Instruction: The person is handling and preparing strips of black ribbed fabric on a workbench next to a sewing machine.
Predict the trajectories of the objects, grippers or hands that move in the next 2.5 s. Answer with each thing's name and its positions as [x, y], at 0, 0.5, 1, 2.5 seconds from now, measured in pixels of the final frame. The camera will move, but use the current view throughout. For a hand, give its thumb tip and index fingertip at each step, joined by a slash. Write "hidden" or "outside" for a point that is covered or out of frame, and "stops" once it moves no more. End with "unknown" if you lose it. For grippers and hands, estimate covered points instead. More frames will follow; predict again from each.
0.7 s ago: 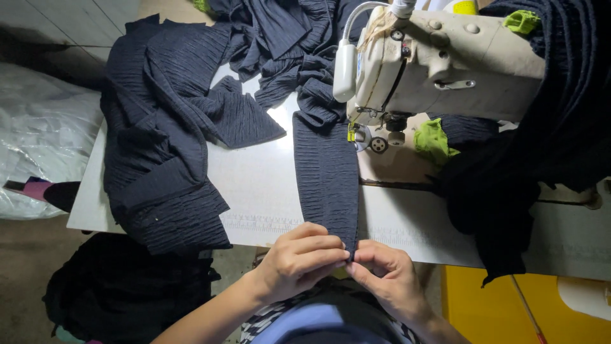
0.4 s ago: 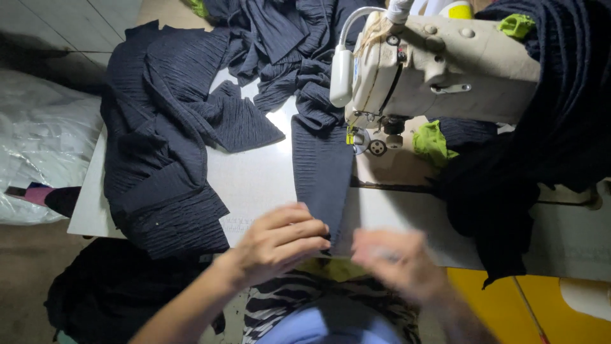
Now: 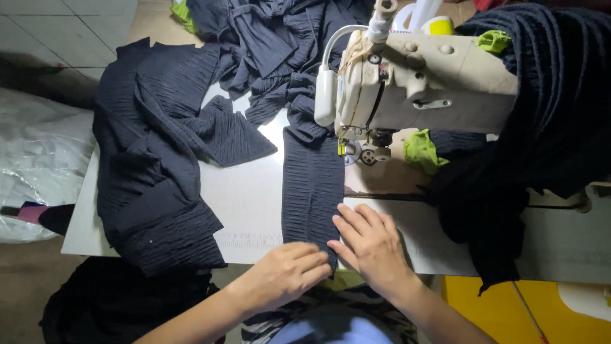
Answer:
black ribbed fabric strip: [312, 199] [312, 189] [308, 166] [299, 112]
left hand: [324, 270]/[325, 267] [312, 229]/[314, 230] [327, 195]/[324, 191] [326, 141]/[325, 137]
right hand: [332, 241]/[336, 218] [332, 240]/[335, 210] [332, 209]/[334, 185] [338, 190]/[343, 178]

